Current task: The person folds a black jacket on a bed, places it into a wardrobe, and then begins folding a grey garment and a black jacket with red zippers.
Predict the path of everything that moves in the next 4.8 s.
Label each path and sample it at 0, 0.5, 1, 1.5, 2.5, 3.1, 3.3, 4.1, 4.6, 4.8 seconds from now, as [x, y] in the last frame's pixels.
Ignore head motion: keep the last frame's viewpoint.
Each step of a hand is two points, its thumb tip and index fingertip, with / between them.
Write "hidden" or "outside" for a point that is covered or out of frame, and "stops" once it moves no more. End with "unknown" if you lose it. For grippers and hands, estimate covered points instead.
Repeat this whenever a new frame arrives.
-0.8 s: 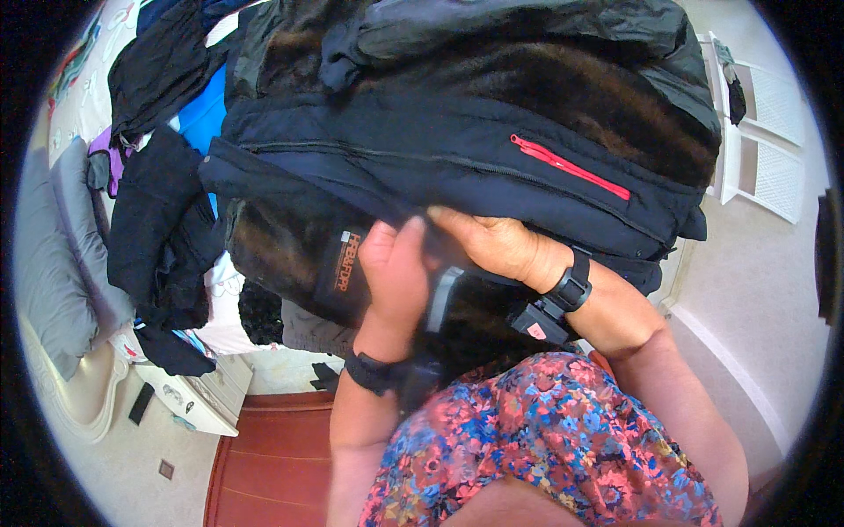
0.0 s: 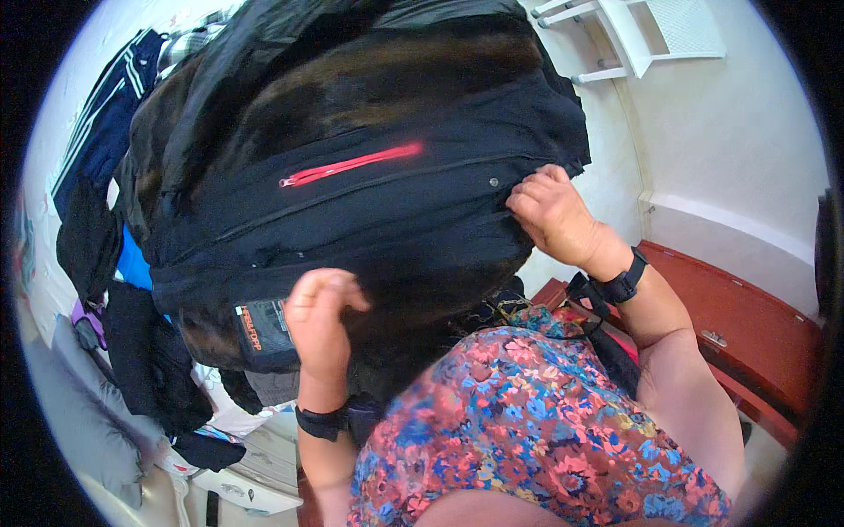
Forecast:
black jacket with brown fleece lining and red zipper: [363, 184] [376, 163] [389, 160] [384, 168] [372, 161] [357, 178] [355, 178] [351, 190] [348, 182] [340, 182]
left hand: [334, 277]/[349, 281] [454, 196]/[468, 198] [444, 171]/[448, 175] [441, 168]/[441, 174] [450, 179]/[453, 184] [442, 210]/[445, 206] [441, 218]/[442, 211] [442, 222]/[443, 208] [379, 269]/[375, 256] [371, 226]/[375, 221]
right hand: [523, 220]/[515, 213] [525, 217]/[521, 211] [544, 210]/[541, 199] [515, 235]/[511, 230] [503, 218]/[506, 212] [484, 222]/[480, 204] [482, 218]/[481, 200] [473, 206]/[469, 193] [516, 195]/[523, 187] [521, 169]/[528, 167]

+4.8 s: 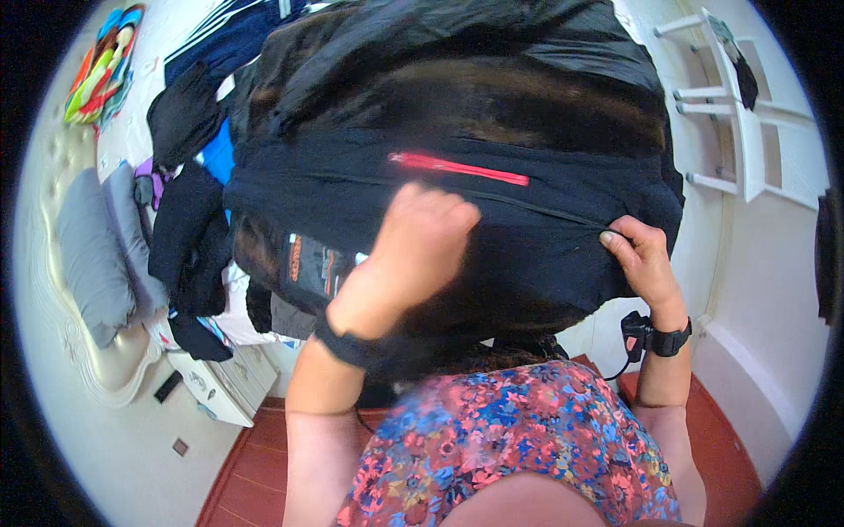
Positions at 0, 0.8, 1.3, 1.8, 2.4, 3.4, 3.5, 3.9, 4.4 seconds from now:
black jacket with brown fleece lining and red zipper: [448, 178] [429, 184] [439, 163] [430, 150] [445, 154] [424, 172] [430, 169] [413, 178] [436, 160]
left hand: [459, 229]/[465, 226] [267, 263]/[257, 270] [255, 270]/[254, 271] [268, 236]/[272, 228] [288, 255]/[292, 250] [398, 363]/[414, 353] [410, 356]/[417, 352] [270, 258]/[259, 240] [282, 115]/[254, 113]
right hand: [606, 239]/[613, 240] [627, 217]/[635, 211] [478, 66]/[432, 34] outside [671, 211]/[660, 204] [622, 192]/[616, 143] [604, 175]/[589, 132] [596, 132]/[582, 96] [611, 148]/[606, 110]

